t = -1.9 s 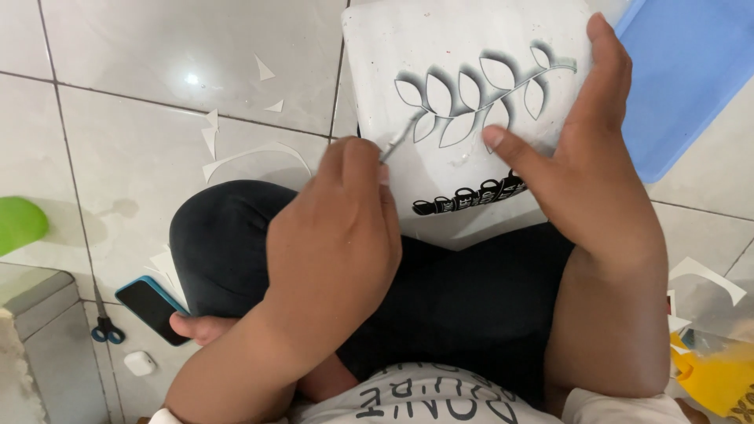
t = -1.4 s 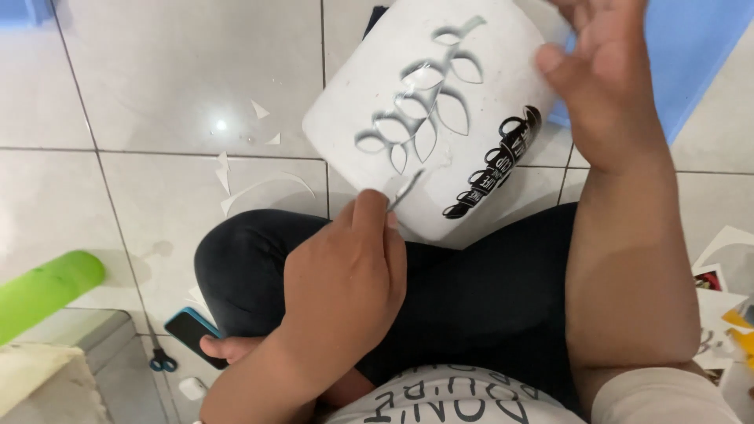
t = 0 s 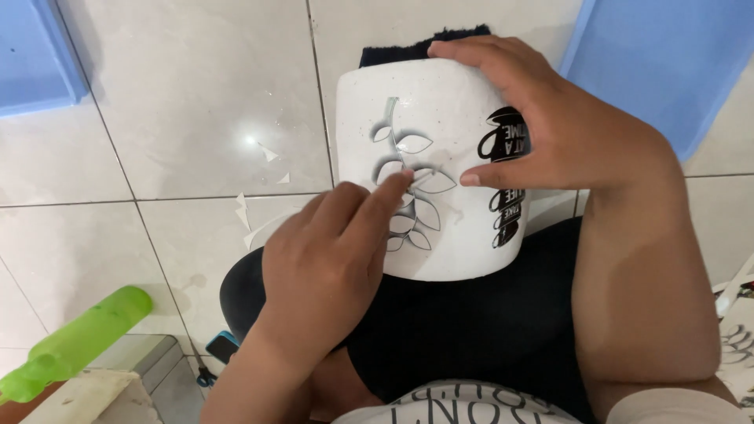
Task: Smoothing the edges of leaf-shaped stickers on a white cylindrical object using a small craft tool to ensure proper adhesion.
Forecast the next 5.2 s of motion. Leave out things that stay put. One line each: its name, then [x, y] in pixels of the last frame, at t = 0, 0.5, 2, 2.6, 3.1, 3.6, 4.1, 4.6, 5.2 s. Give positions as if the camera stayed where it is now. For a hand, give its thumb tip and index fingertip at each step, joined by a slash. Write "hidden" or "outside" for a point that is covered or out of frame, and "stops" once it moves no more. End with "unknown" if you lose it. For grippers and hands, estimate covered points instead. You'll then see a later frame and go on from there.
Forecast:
white cylindrical container with leaf and cup stickers: [431, 168] [420, 168] [419, 168] [415, 168] [415, 166] [414, 166] [415, 166] [412, 166] [406, 169]
small metal craft knife: [404, 188] [423, 207] [420, 216] [404, 216] [394, 212] [387, 211] [388, 214] [399, 229] [409, 229]
left hand: [374, 191]/[399, 174] [365, 227]/[414, 197] [364, 238]/[405, 204] [346, 222]/[382, 208] [328, 227]/[374, 204] [316, 230]/[368, 204] [324, 231]/[369, 208] [352, 240]/[380, 221] [364, 241]/[389, 223]
right hand: [463, 178]/[436, 48] [455, 186]/[431, 57] [449, 189]/[437, 58] [443, 189]/[430, 51] [447, 188]/[437, 42] [446, 188]/[435, 41] [448, 189]/[438, 42] [445, 189]/[453, 42] [436, 175]/[438, 56]

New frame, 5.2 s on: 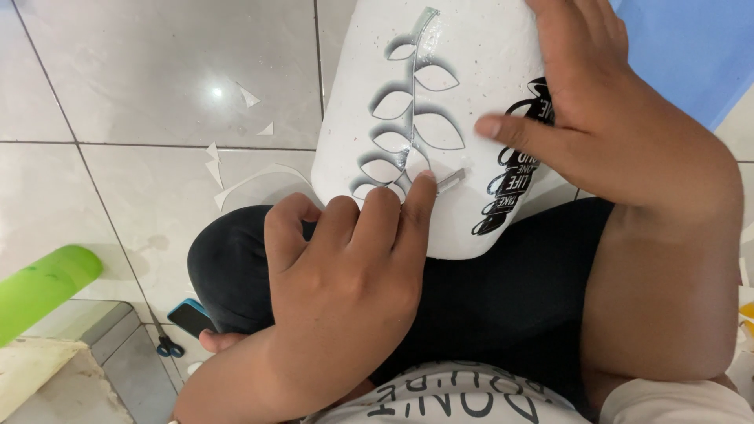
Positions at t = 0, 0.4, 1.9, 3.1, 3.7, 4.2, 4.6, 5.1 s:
small metal craft knife: [439, 186] [434, 184] [433, 175] [441, 174] [442, 176] [443, 180] [344, 158] [354, 136]
left hand: [384, 197]/[415, 178] [379, 194]/[413, 176] [374, 214]/[414, 163] [373, 218]/[422, 166] [378, 219]/[423, 169] [379, 211]/[423, 167] [328, 189]/[328, 200] [337, 163]/[332, 177]
right hand: [472, 125]/outside [484, 110]/outside [491, 157]/[590, 42] [485, 165]/[590, 55] [484, 163]/[590, 52] [491, 160]/[592, 51] [573, 101]/[592, 6] [595, 108]/[594, 47]

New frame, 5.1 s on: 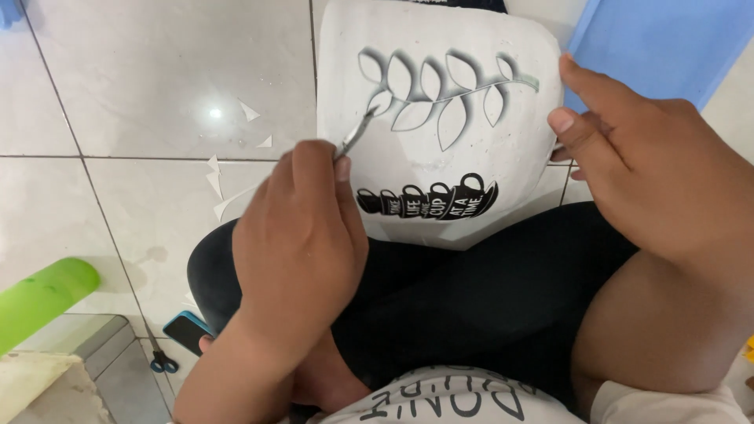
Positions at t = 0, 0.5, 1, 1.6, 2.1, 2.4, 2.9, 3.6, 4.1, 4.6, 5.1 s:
small metal craft knife: [349, 143] [332, 105] [320, 105] [444, 170] [444, 168] [442, 169] [431, 176] [415, 178] [422, 188] [424, 191] [429, 193]
left hand: [333, 167]/[328, 180] [315, 127]/[318, 74] [299, 137]/[308, 135] [382, 192]/[427, 160] [384, 188]/[426, 156] [385, 192]/[422, 162] [384, 190]/[409, 172] [346, 193]/[385, 181] [379, 200]/[405, 184] [368, 221]/[406, 189] [377, 226]/[410, 192]
right hand: [567, 117]/[565, 64] [582, 111]/[585, 201] [486, 146]/outside [484, 148]/[532, 5] [479, 155]/[532, 7] [478, 157]/[532, 11] [480, 155]/[522, 11] [484, 155]/[527, 20] [484, 152]/[527, 19] [482, 152]/[522, 14] [474, 158]/[526, 11]

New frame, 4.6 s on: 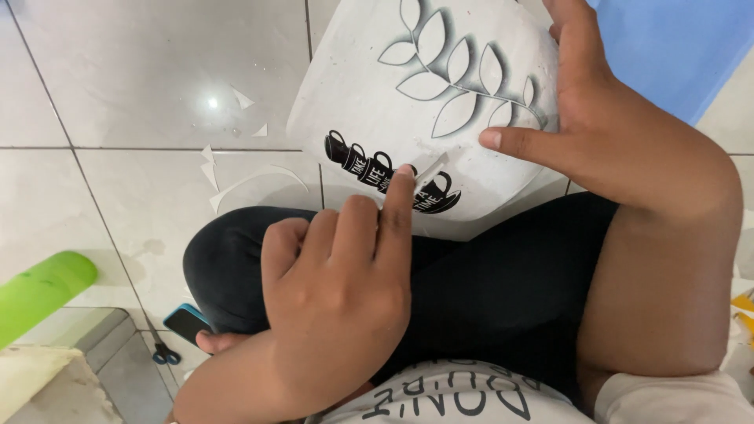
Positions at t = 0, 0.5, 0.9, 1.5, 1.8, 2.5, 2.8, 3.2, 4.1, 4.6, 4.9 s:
white cylindrical container with leaf and cup stickers: [429, 106] [429, 102] [426, 102] [426, 103] [426, 102] [436, 96] [434, 95] [420, 105] [418, 102] stops
small metal craft knife: [423, 175] [429, 178] [433, 171] [440, 170] [436, 174] [351, 113] [368, 115] [421, 181] [437, 167] stops
left hand: [364, 207]/[404, 174] [373, 214]/[409, 177] [382, 204]/[413, 168] [391, 203]/[420, 165] [384, 198]/[415, 162] [326, 144]/[334, 137] [334, 149]/[354, 132] [391, 203]/[395, 193] [399, 201]/[409, 175] [410, 192]/[410, 178] [402, 202]/[409, 178]
right hand: [485, 134]/outside [477, 140]/outside [475, 139]/outside [478, 138]/outside [481, 133]/outside [504, 100]/outside [507, 99]/outside [479, 130]/outside [465, 145]/outside stops

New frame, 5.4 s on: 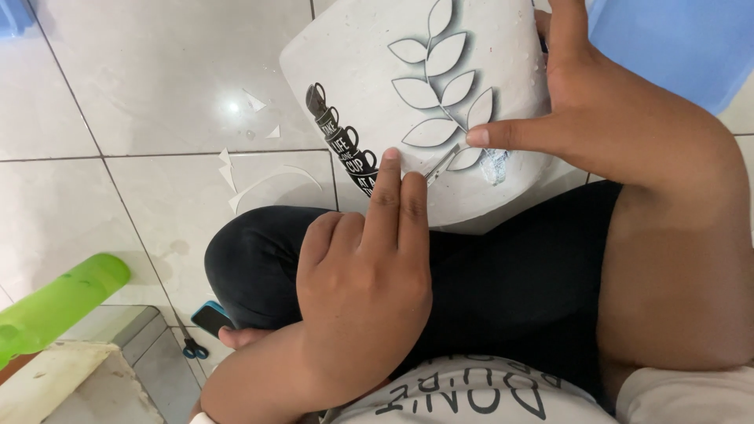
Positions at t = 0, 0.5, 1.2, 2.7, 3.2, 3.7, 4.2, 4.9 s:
small metal craft knife: [436, 171] [428, 175] [412, 174] [425, 178] [425, 174] [433, 167] [435, 167] [267, 33]
left hand: [390, 212]/[407, 178] [377, 205]/[396, 177] [345, 197]/[375, 179] [365, 202]/[392, 176] [368, 205]/[393, 174] [376, 200]/[403, 166] [379, 198]/[405, 165] [273, 63]/[271, 55]
right hand: [471, 134]/outside [474, 135]/outside [476, 133]/outside [473, 137]/outside [473, 137]/outside [472, 138]/outside [471, 138]/outside [480, 154]/outside

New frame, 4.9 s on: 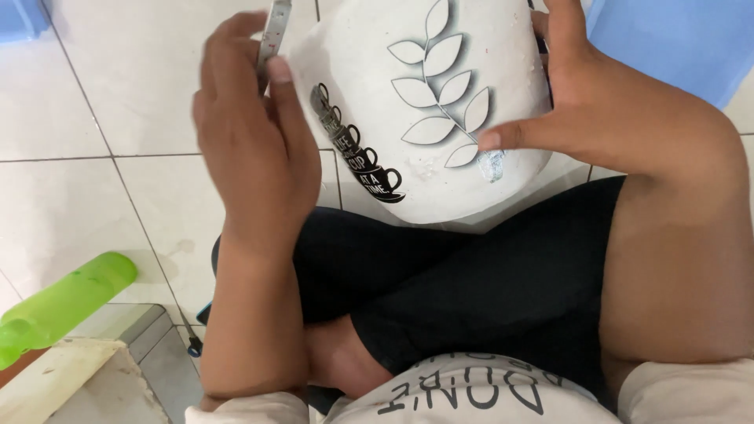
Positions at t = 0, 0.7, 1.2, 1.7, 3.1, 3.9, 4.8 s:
white cylindrical container with leaf and cup stickers: [422, 99] [428, 86] [437, 78] [419, 101] stops
small metal craft knife: [272, 38] [253, 56] [277, 127] [443, 133] [441, 152] stops
left hand: [278, 66]/[276, 58] [293, 63]/[251, 102] [316, 146]/[278, 175] [380, 143]/[429, 117] [382, 172]/[430, 139] [374, 183]/[417, 150] [374, 179]/[423, 146]
right hand: [478, 153]/outside [521, 173]/outside [536, 53]/outside [476, 120]/outside stops

